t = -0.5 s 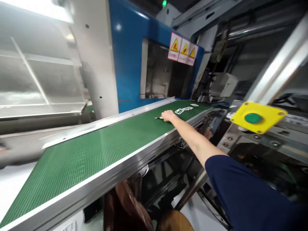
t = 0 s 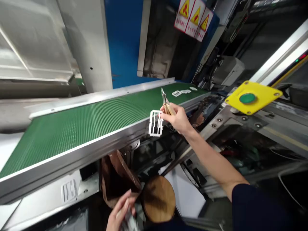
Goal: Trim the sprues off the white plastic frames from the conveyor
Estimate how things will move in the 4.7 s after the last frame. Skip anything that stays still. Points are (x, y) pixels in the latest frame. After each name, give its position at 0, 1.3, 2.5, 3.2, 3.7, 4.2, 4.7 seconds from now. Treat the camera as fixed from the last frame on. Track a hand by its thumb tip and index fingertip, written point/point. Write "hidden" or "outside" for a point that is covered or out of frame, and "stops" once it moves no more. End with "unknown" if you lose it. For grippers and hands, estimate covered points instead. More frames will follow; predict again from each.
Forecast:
small cutters with tan handles: (167, 103) (169, 174) (193, 169) (230, 117) (163, 202) (158, 224) (173, 220)
white plastic frame: (156, 123) (156, 188) hidden hidden outside outside outside
right hand: (161, 112)/(161, 111) (164, 184)/(165, 180) (198, 176)/(194, 168) (245, 120)/(239, 110) outside/(159, 207) outside/(152, 230) (179, 222)/(172, 211)

